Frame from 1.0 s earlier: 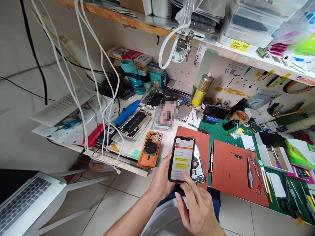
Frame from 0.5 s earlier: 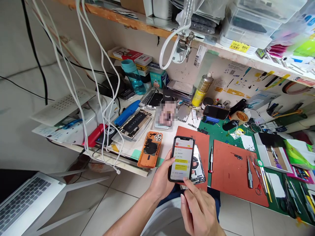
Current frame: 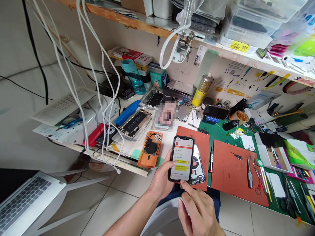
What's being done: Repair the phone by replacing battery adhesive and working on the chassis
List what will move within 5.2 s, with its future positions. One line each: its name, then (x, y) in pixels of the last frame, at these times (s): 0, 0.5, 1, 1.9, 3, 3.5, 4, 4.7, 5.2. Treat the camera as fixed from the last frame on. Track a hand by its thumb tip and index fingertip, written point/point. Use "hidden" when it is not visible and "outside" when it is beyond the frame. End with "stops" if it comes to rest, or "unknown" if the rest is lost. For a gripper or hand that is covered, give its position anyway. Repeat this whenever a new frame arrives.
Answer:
left hand: (178, 161)/(180, 144) (174, 154)/(181, 144) (174, 153)/(182, 145) (173, 155)/(180, 145) (182, 158)/(180, 146) (173, 151)/(180, 145) (171, 149)/(180, 143) stops
right hand: (183, 201)/(179, 195) (181, 197)/(179, 190) (171, 200)/(169, 188) (185, 189)/(181, 183) (180, 202)/(176, 199) (178, 188)/(179, 177) (179, 201)/(175, 200) (178, 201)/(175, 199) (177, 200)/(174, 197)

